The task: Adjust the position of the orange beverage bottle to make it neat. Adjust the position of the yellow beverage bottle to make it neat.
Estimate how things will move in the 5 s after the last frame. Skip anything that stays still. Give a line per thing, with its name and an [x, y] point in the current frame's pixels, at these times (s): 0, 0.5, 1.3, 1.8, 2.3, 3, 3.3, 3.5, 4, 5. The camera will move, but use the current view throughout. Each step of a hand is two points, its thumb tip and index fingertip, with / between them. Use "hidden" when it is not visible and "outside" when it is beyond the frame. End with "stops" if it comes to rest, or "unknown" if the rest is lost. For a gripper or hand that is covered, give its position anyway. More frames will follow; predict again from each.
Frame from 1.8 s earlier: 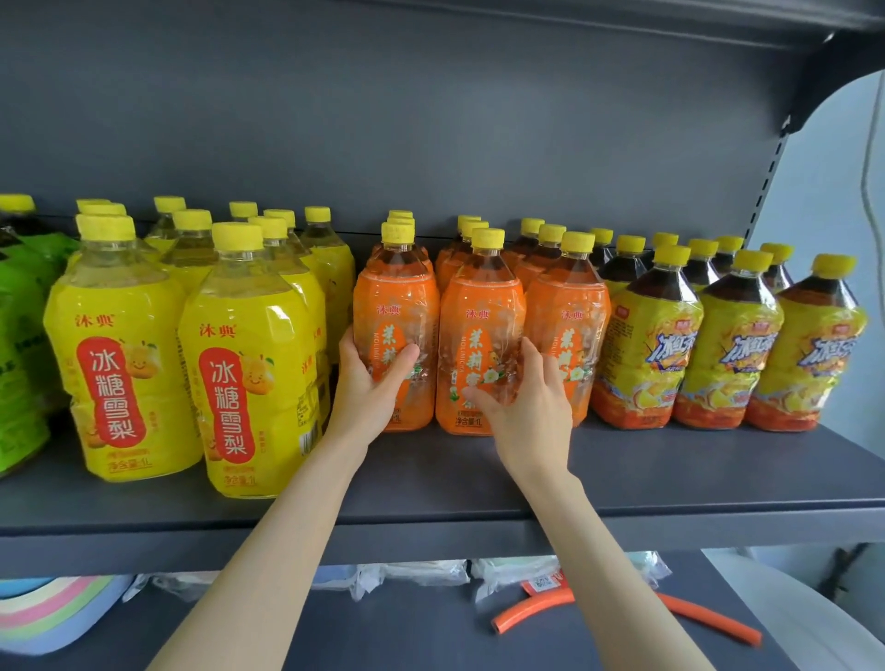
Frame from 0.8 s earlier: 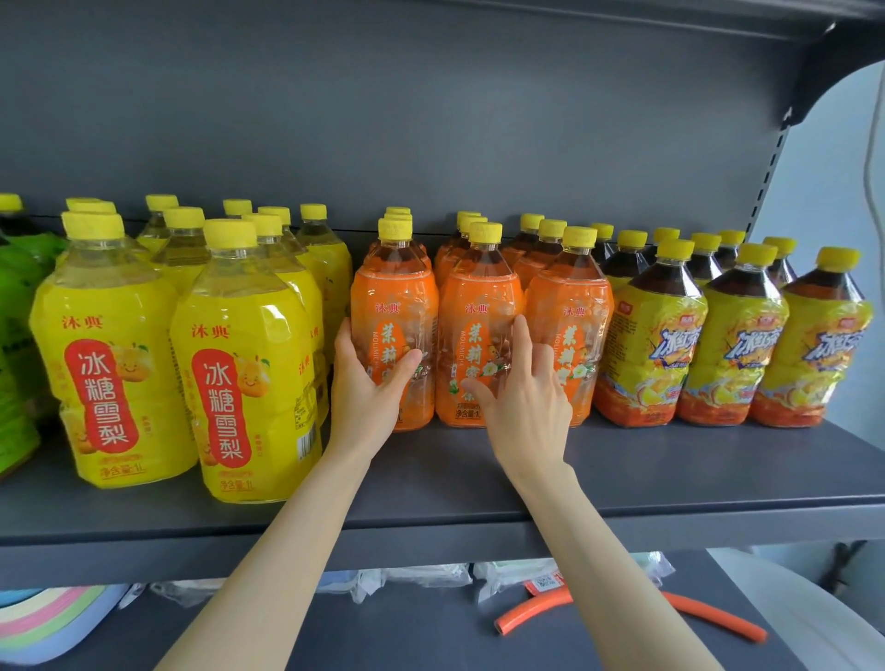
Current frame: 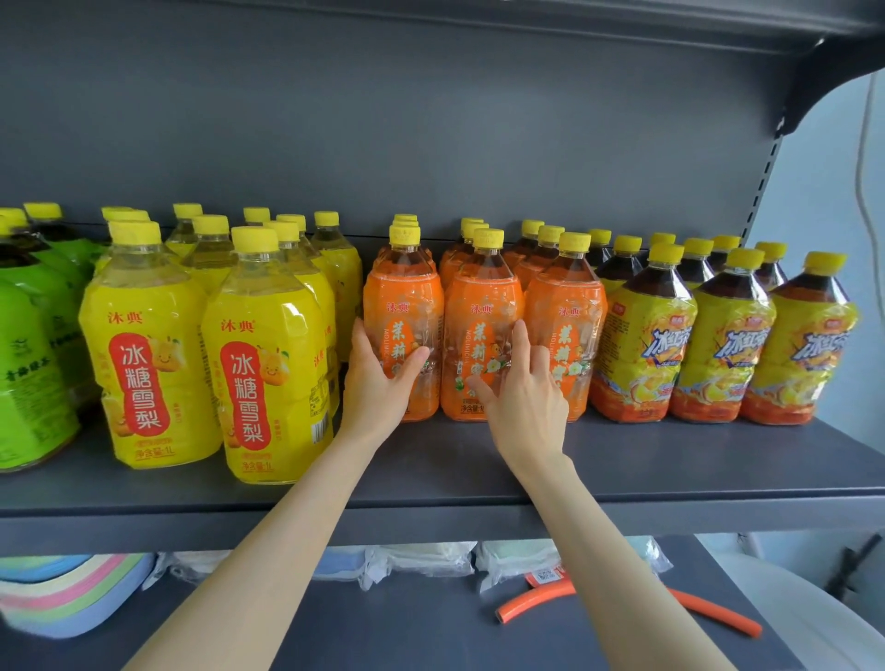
yellow pear drink bottle: [148, 357] [148, 357] [138, 350] [119, 340] [114, 342] [24, 336] stops
yellow pear drink bottle: [267, 367] [267, 367] [271, 362] [290, 359] [295, 357] [215, 370] [175, 367] [169, 365] [152, 364] [149, 361]
yellow pear drink bottle: [307, 304] [307, 304] [307, 304] [307, 304] [307, 304] [307, 304] [307, 304] [312, 325] [323, 331] [333, 323]
left hand: [424, 343]/[365, 310] [366, 403]/[367, 405] [187, 394]/[108, 340] [170, 380]/[95, 333] [157, 376]/[92, 334] [134, 368]/[168, 332] [147, 376]/[151, 328] [148, 376]/[138, 330] [161, 373]/[106, 345] [154, 375]/[100, 343]
right hand: [473, 370]/[521, 318] [454, 375]/[450, 377] [220, 397]/[313, 349] [242, 389]/[333, 346] [245, 387]/[345, 345] [195, 388]/[263, 356] [286, 338]/[323, 321] [279, 339]/[341, 312] [294, 349]/[355, 338] [305, 339]/[349, 342]

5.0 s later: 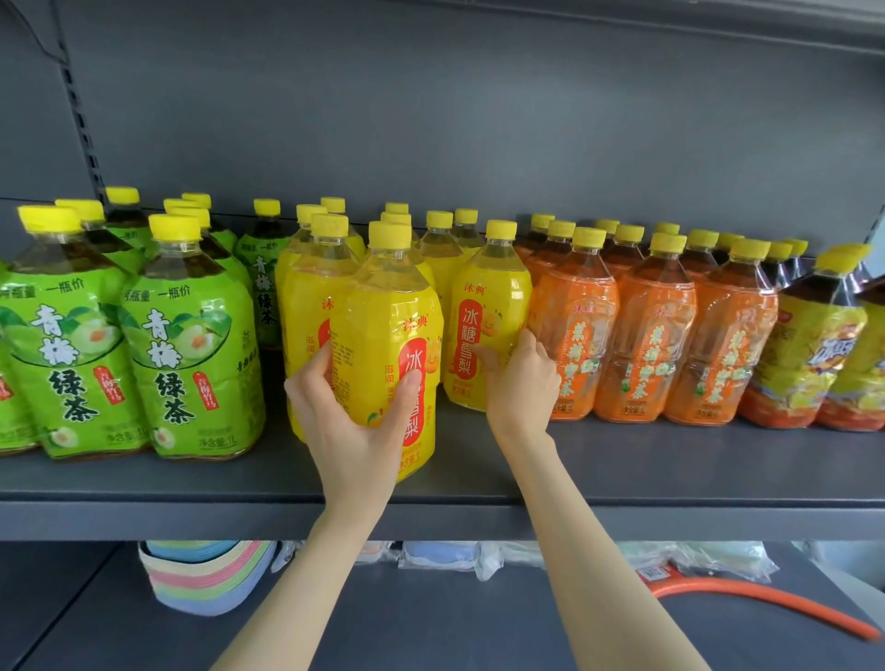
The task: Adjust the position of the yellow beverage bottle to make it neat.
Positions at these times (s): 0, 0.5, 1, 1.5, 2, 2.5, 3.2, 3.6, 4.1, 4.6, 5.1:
yellow pear drink bottle: [318, 325] [318, 325] [318, 325] [318, 325] [328, 336] [307, 336] [315, 335] [327, 337] [326, 338] [337, 338] [289, 333]
yellow pear drink bottle: [386, 357] [386, 355] [392, 356] [475, 356] [495, 348] stops
yellow pear drink bottle: [488, 321] [485, 321] [488, 319] [493, 297] stops
yellow pear drink bottle: [293, 270] [293, 270] [293, 270] [293, 270] [293, 270] [293, 270] [275, 299] [285, 298] [291, 291] [288, 289] [155, 236]
left hand: [410, 372]/[331, 338] [410, 374]/[331, 337] [411, 374]/[336, 333] [417, 361]/[395, 342] [353, 348]/[292, 320] [314, 346]/[291, 314] [277, 299]/[271, 293] [311, 301]/[279, 292] [324, 293]/[287, 297] [324, 294]/[284, 297] [278, 318]/[275, 294]
right hand: [478, 337]/[512, 341] [469, 348]/[518, 329] [485, 348]/[524, 316] [455, 390]/[492, 334] [469, 375]/[536, 328] [333, 359]/[368, 327] [328, 364]/[380, 337] [346, 365]/[390, 336] [340, 367]/[386, 337] [347, 369]/[394, 341] [296, 365]/[342, 342]

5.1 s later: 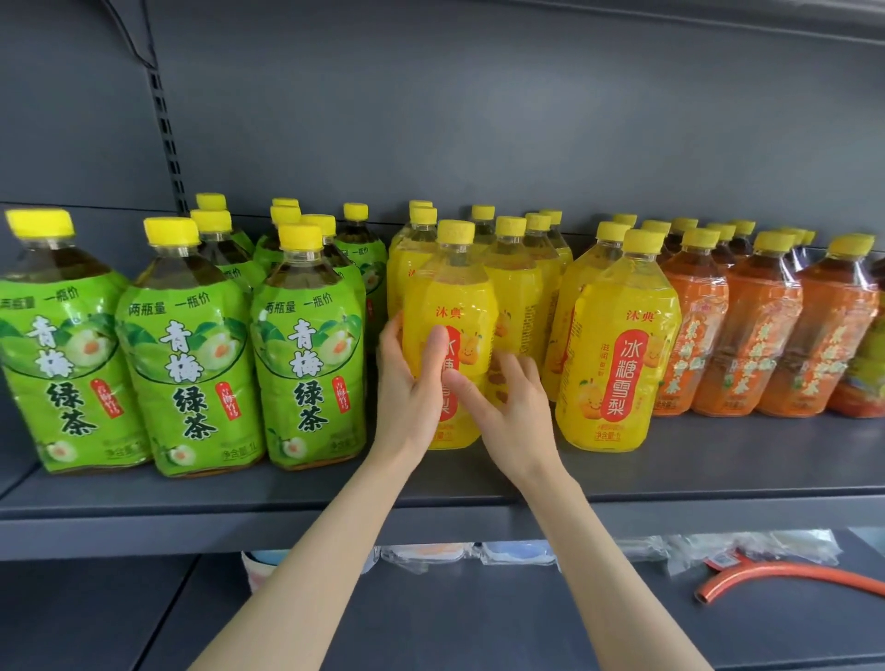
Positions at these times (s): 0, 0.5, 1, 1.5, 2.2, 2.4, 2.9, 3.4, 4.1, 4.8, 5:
yellow pear drink bottle: [449, 340] [423, 324] stops
yellow pear drink bottle: [513, 304] [503, 316] [505, 316] [505, 317] [504, 315] [505, 316] [505, 321] [513, 349] [606, 384] [750, 391] [748, 389]
yellow pear drink bottle: [545, 270] [545, 270] [545, 270] [545, 270] [545, 270] [545, 270] [545, 270] [545, 270] [545, 270] [545, 270] [537, 304]
left hand: [435, 326]/[404, 300] [442, 315]/[372, 298] [436, 317]/[392, 298] [438, 317]/[391, 301] [440, 316]/[389, 301] [439, 318]/[388, 302] [443, 320]/[388, 308] [466, 360]/[431, 332] [566, 394]/[544, 346] [564, 350]/[543, 334] [530, 308]/[504, 299]
right hand: [449, 372]/[468, 347] [475, 338]/[544, 302] [488, 339]/[541, 309] [487, 339]/[539, 306] [486, 339]/[540, 306] [488, 340]/[539, 309] [491, 345]/[544, 313] [505, 383]/[545, 341] [606, 407]/[582, 358] [730, 396]/[733, 367] [744, 398]/[732, 365]

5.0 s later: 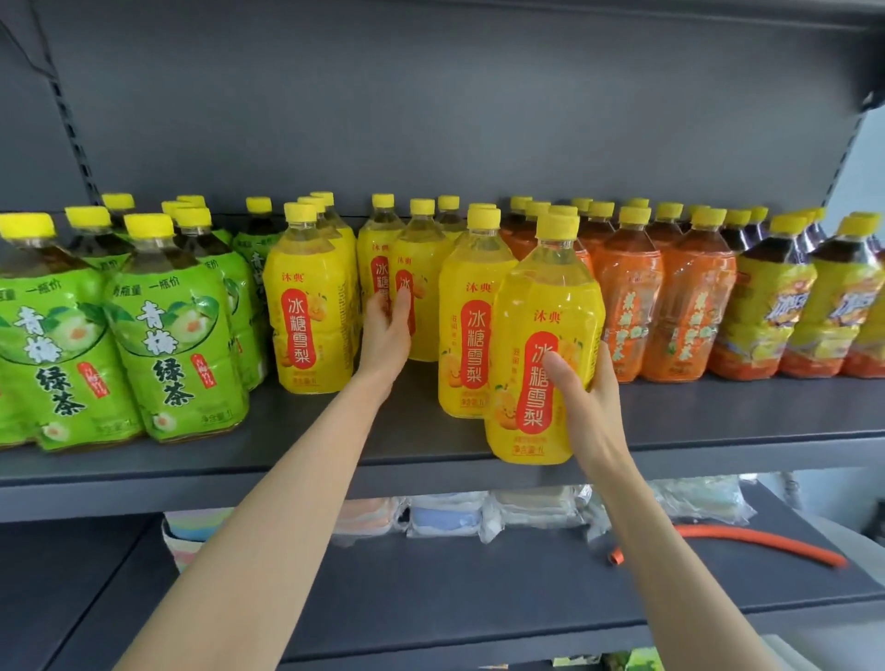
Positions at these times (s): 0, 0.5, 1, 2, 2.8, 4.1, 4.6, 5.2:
yellow pear drink bottle: [543, 346] [540, 344] [541, 344] [542, 343] [408, 341] [391, 304] [389, 301] [405, 279]
yellow pear drink bottle: [419, 284] [413, 283] [394, 281] [388, 281] [370, 241] stops
left hand: [405, 287]/[392, 281] [425, 299]/[381, 292] [410, 306]/[362, 288] [397, 320]/[373, 261] [405, 348]/[362, 303] [406, 351]/[380, 281] [410, 353]/[389, 284] [428, 308]/[412, 280]
right hand: [545, 355]/[558, 328] [542, 356]/[557, 323] [543, 355]/[557, 321] [544, 358]/[556, 324] [411, 354]/[445, 328] [471, 356]/[508, 307] [472, 355]/[505, 306] [455, 370]/[482, 314]

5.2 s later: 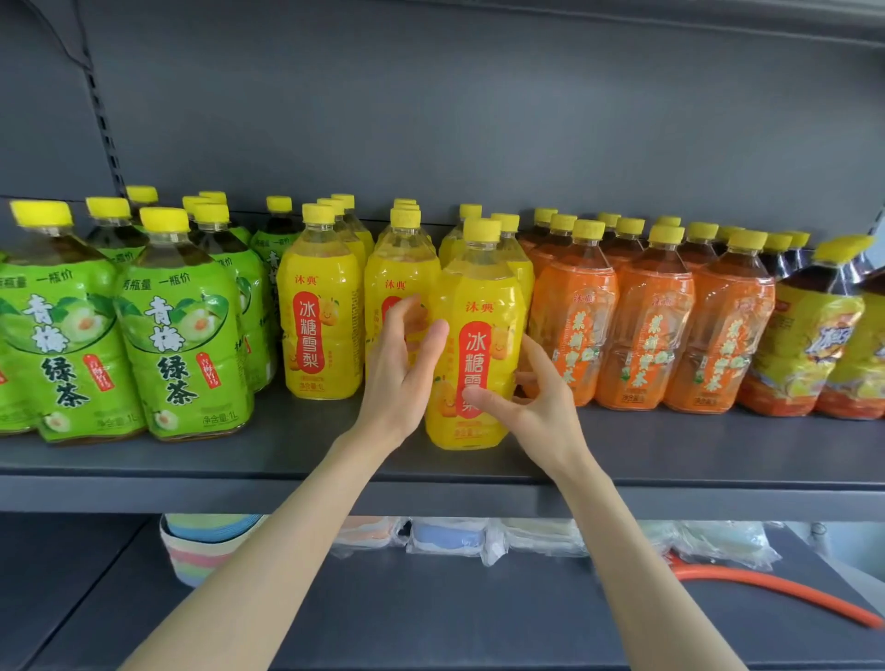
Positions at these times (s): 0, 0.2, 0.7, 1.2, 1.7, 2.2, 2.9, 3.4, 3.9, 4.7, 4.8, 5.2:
yellow pear drink bottle: [474, 340] [435, 345] [377, 337] [378, 336] [377, 333] [376, 332] [435, 343] [484, 327] [479, 315] stops
yellow pear drink bottle: [513, 274] [513, 274] [488, 308] [474, 303] [476, 298] [473, 293] [461, 254] stops
left hand: [442, 321]/[427, 290] [430, 323]/[396, 287] [362, 315]/[336, 285] [356, 320]/[334, 287] [361, 317]/[335, 286] [361, 316]/[334, 286] [391, 324]/[393, 297] [417, 367]/[393, 285] [415, 370]/[394, 289] stops
right hand: [467, 388]/[498, 329] [437, 387]/[451, 334] [485, 324]/[503, 244] [486, 322]/[496, 244] [469, 323]/[503, 299] [467, 317]/[506, 293] [436, 381]/[453, 332] [471, 362]/[519, 321] [456, 357]/[517, 311] [462, 353]/[526, 307] stops

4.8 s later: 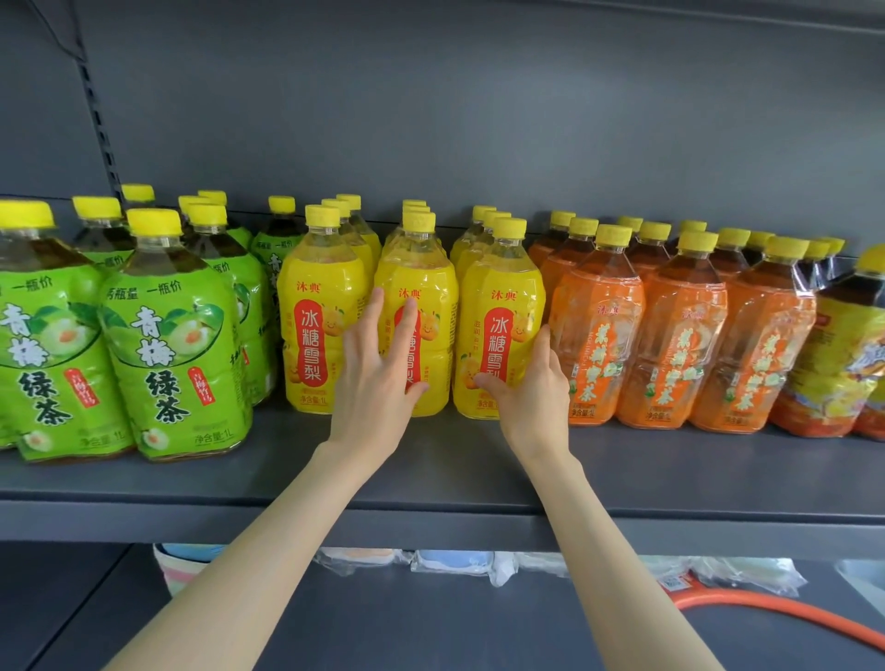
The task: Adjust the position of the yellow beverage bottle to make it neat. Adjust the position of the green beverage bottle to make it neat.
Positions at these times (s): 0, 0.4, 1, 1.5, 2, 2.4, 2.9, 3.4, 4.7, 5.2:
green plum tea bottle: [176, 343] [176, 343] [176, 343] [176, 343] [180, 346] [193, 343] [191, 343] [203, 343] stops
green plum tea bottle: [55, 340] [55, 340] [55, 340] [55, 340] [57, 339] [74, 338] [80, 342] [80, 342] [66, 338] [53, 339]
green plum tea bottle: outside outside outside outside outside outside outside outside [138, 287] [108, 284]
left hand: [429, 387]/[409, 299] [429, 388]/[409, 301] [358, 376]/[357, 365] [119, 398]/[85, 369] [68, 365]/outside [85, 363]/outside outside outside [94, 282]/[104, 269] [23, 269]/[74, 280]
right hand: [474, 367]/[546, 318] [474, 368]/[546, 320] [479, 363]/[473, 355] [249, 373]/[261, 367] [133, 377]/[221, 335] [128, 370]/[247, 331] [117, 371]/[251, 326] outside/[49, 264] outside/[102, 286] outside/[83, 289]

